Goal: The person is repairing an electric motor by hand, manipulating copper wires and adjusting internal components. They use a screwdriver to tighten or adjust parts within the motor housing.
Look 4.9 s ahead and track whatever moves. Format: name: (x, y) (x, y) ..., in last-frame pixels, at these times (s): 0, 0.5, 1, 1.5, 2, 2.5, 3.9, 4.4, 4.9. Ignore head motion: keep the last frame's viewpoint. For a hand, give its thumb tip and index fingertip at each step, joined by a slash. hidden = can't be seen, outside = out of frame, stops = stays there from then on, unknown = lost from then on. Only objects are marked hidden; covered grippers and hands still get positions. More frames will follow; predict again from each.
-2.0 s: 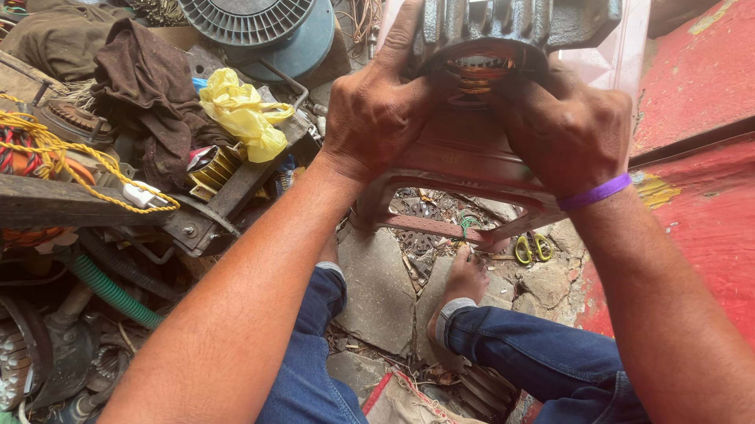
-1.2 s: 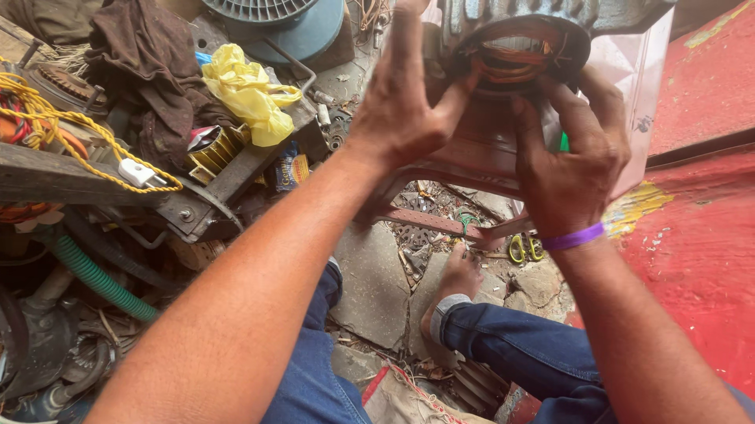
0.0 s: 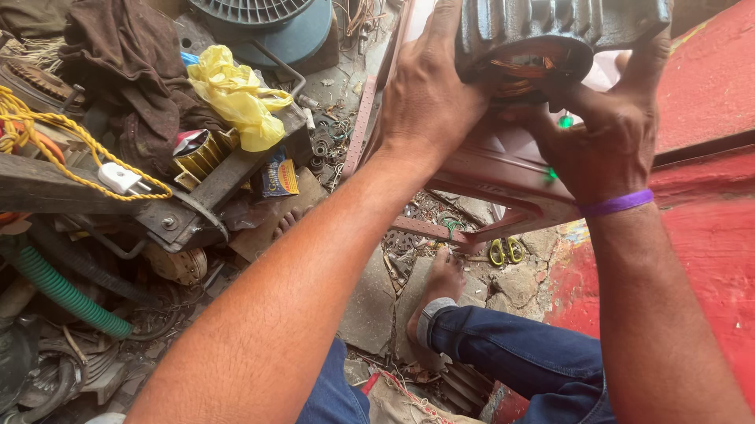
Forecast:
grey finned electric motor housing: (531, 33) (537, 33) (532, 33) (528, 36) (533, 35) (530, 38) (531, 53) stops
left hand: (504, 72)/outside (511, 64)/outside (515, 44)/(462, 12) (504, 49)/(465, 21) (475, 60)/(463, 11) (479, 69)/outside (442, 87)/(467, 8) (452, 82)/(451, 5) (504, 101)/(510, 65)
right hand: (523, 105)/(538, 75) (523, 94)/(522, 79) (517, 94)/(519, 87) (493, 92)/(511, 70) (510, 88)/(520, 70) (523, 94)/(524, 73) (525, 101)/(530, 84) (535, 110)/(568, 81) (537, 101)/(549, 83)

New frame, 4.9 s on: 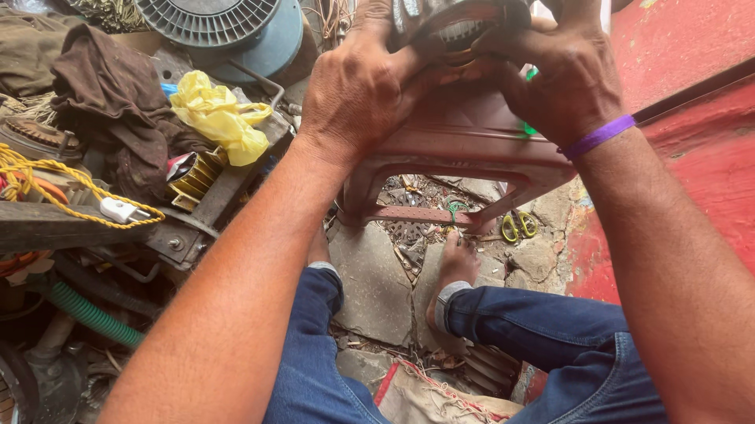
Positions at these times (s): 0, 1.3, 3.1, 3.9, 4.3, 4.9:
grey finned electric motor housing: (460, 21) (477, 21) (454, 59) outside stops
green-handled screwdriver: (531, 85) (531, 85) hidden (500, 112) (501, 117) (501, 125)
left hand: (441, 75)/(437, 38) (435, 67)/(385, 19) unknown
right hand: (474, 68)/(482, 47) (511, 43)/(543, 22) (491, 45)/(489, 49) (469, 80)/(491, 74) (452, 74)/(440, 61) (469, 102)/(484, 103)

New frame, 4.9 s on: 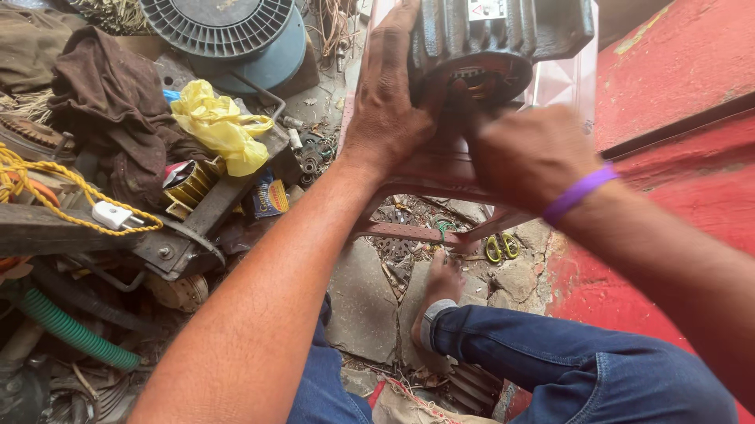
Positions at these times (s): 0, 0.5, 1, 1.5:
grey finned electric motor housing: (479, 42) (478, 46) (473, 38) (450, 37)
green-handled screwdriver: (512, 159) (511, 163) (521, 133) (576, 197)
left hand: (448, 77)/(413, 1) (446, 79)/(415, 7) (441, 86)/(405, 0) (413, 84)/(392, 8)
right hand: (482, 134)/(496, 136) (499, 102)/(500, 94) (508, 134)/(525, 108) (590, 184)/(594, 175)

